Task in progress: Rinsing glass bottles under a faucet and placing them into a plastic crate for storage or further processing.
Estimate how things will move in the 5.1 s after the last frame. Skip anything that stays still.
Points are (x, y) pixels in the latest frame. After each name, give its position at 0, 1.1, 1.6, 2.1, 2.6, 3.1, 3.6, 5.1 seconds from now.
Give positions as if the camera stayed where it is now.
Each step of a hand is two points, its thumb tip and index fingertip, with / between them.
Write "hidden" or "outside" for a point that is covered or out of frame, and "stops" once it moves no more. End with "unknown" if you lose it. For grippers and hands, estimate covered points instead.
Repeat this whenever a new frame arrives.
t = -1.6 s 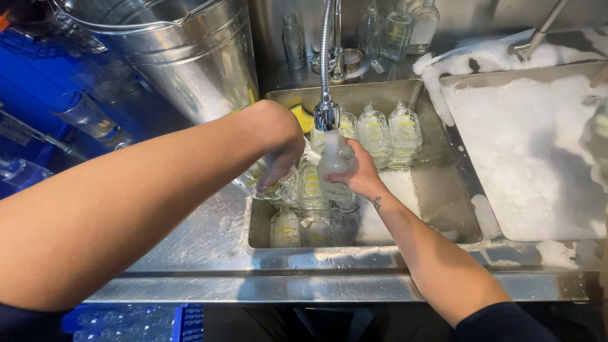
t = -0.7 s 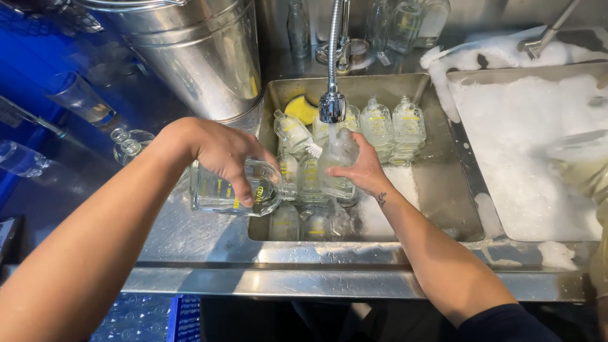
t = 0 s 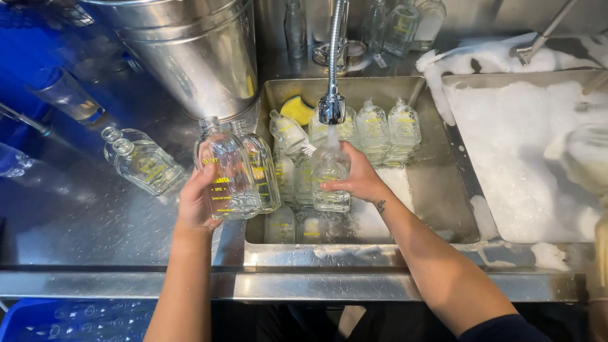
pair of clear glass flask bottles with yellow print: (236, 173) (327, 161) (336, 166) (326, 175) (328, 173) (325, 169) (323, 166) (270, 159)
pair of clear glass flask bottles with yellow print: (331, 179) (410, 115) (417, 69) (412, 47) (415, 59) (412, 61) (412, 69) (342, 180)
left hand: (216, 163)/(222, 137) (338, 159)/(321, 133) (328, 143)/(318, 143) (338, 180)/(325, 156) (341, 180)/(328, 156) (338, 170)/(322, 147) (337, 170)/(320, 146) (275, 163)/(297, 149)
right hand: (320, 188)/(326, 150) (438, 99)/(413, 104) (450, 58)/(428, 71) (441, 51)/(410, 62) (441, 64)/(410, 68) (436, 68)/(401, 71) (433, 71)/(403, 72) (341, 200)/(341, 151)

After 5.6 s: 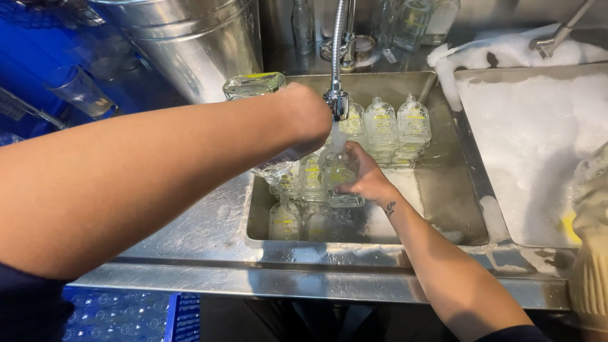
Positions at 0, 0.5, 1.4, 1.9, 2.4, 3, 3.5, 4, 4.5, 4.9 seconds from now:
pair of clear glass flask bottles with yellow print: (264, 119) (273, 113) (264, 117) (256, 117) (210, 183) (155, 175) (143, 154) stops
left hand: (293, 153)/(299, 131) (302, 160)/(316, 150) (289, 178)/(303, 158) (289, 176)/(296, 167) (230, 196)/(210, 157) (174, 180)/(131, 170) (187, 148)/(167, 153) (357, 194)/(335, 144) (350, 186)/(327, 148) (348, 193)/(328, 152)
right hand: (332, 194)/(337, 149) (335, 191)/(336, 147) (337, 190)/(341, 152) (337, 192)/(340, 152) (345, 189)/(351, 153) (334, 195)/(338, 155) (342, 189)/(351, 157) (331, 187)/(338, 151) (430, 113)/(437, 131) (429, 113)/(431, 129)

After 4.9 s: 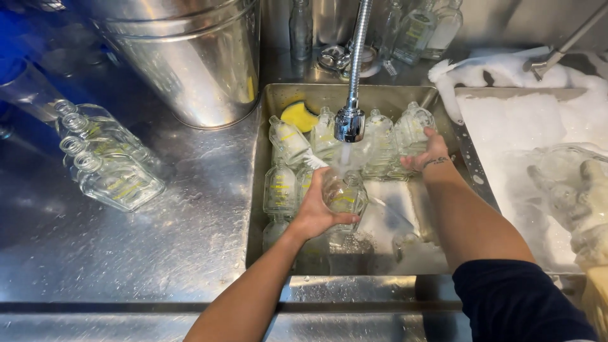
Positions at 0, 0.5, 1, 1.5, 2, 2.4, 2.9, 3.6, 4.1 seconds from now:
pair of clear glass flask bottles with yellow print: (414, 131) (418, 125) (438, 128) (447, 123) (433, 122) (430, 119) (442, 128) (442, 136) (442, 138)
left hand: (360, 221)/(334, 173) (359, 223)/(335, 175) (353, 217)/(326, 173) (356, 213)/(330, 171) (353, 210)/(325, 170) stops
right hand: (427, 130)/(426, 145) (437, 122)/(437, 144) (467, 140)/(432, 149) (476, 144)/(433, 146) (448, 146)/(433, 129) (465, 140)/(419, 134) (438, 157)/(423, 132) (456, 148)/(433, 133) (456, 148)/(436, 135)

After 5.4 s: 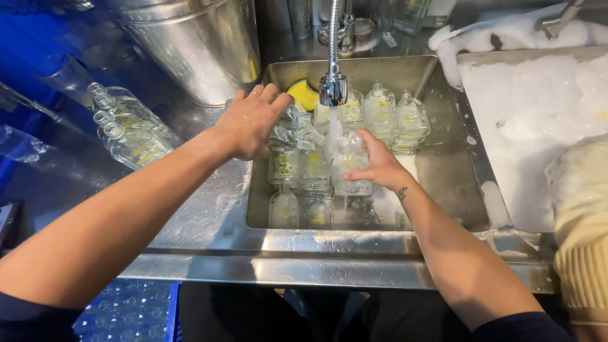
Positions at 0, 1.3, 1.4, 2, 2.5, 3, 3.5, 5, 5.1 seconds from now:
pair of clear glass flask bottles with yellow print: (288, 126) (287, 109) (286, 110) (286, 107) (286, 105) (288, 103) (288, 102) (282, 97) (279, 99)
pair of clear glass flask bottles with yellow print: (350, 165) (333, 167) (334, 167) (334, 167) (334, 167) (335, 167) stops
left hand: (257, 150)/(283, 107) (283, 126)/(313, 108) (285, 126)/(314, 107) (289, 128)/(313, 108) (289, 123)/(313, 108) (293, 124)/(316, 108) (293, 123)/(317, 109) (317, 137)/(327, 117) (314, 138)/(323, 118)
right hand: (350, 178)/(355, 137) (324, 189)/(340, 145) (325, 191)/(342, 145) (329, 189)/(340, 143) (328, 191)/(338, 146) stops

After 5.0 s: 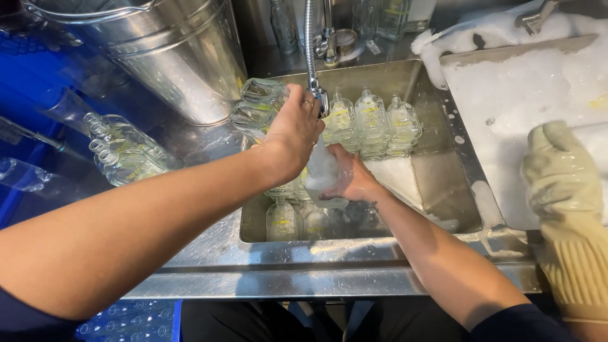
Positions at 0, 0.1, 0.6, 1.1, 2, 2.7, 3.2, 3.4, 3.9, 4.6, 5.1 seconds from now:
pair of clear glass flask bottles with yellow print: (261, 109) (258, 111) (229, 116) (233, 147) (170, 190) (239, 173) (229, 176) (163, 181) (157, 189) (134, 180) (134, 180)
pair of clear glass flask bottles with yellow print: (325, 177) (324, 177) (327, 174) (328, 175) (327, 168) (328, 166) (328, 166) (322, 167) (334, 158) (326, 167) (330, 160)
left hand: (298, 145)/(308, 125) (295, 146)/(304, 127) (266, 143)/(277, 128) (228, 162)/(249, 149) (180, 192)/(131, 171) (249, 171)/(223, 149) (241, 167)/(202, 149) (181, 177)/(132, 164) (171, 191)/(117, 172) (182, 176)/(112, 173) (340, 176)/(323, 140)
right hand: (318, 197)/(325, 152) (317, 198)/(323, 152) (318, 197)/(328, 153) (323, 188)/(337, 147) (318, 178)/(341, 141) (318, 175)/(344, 137) (319, 174)/(340, 139) (312, 178)/(336, 139) (324, 166)/(344, 130) (314, 180)/(341, 139) (319, 164)/(333, 124)

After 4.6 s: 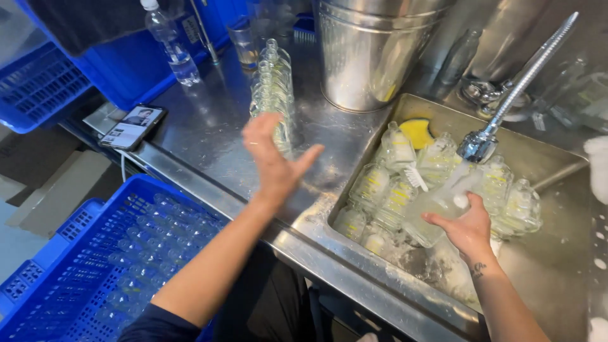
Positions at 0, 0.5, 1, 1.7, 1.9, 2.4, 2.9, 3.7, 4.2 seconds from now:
pair of clear glass flask bottles with yellow print: (437, 211) (443, 206) (448, 196) (444, 194) (444, 194) (438, 195) (434, 207) stops
pair of clear glass flask bottles with yellow print: (492, 185) (492, 185) (492, 185) (488, 188) (489, 190) (511, 196) (570, 183) (549, 190) (550, 191)
left hand: (324, 146)/(282, 113) (447, 228)/(445, 184) (457, 220)/(448, 173) (456, 223)/(446, 173) (454, 221)/(445, 171) (447, 223)/(435, 173) (444, 235)/(436, 181) (434, 235)/(431, 180) (434, 236)/(433, 180)
right hand: (422, 216)/(468, 194) (433, 204)/(466, 176) (447, 191)/(469, 166) (510, 185)/(496, 211) (500, 179)/(492, 203) (549, 196)/(515, 211) (595, 208)/(555, 189) (539, 210)/(531, 185) (564, 211)/(540, 187)

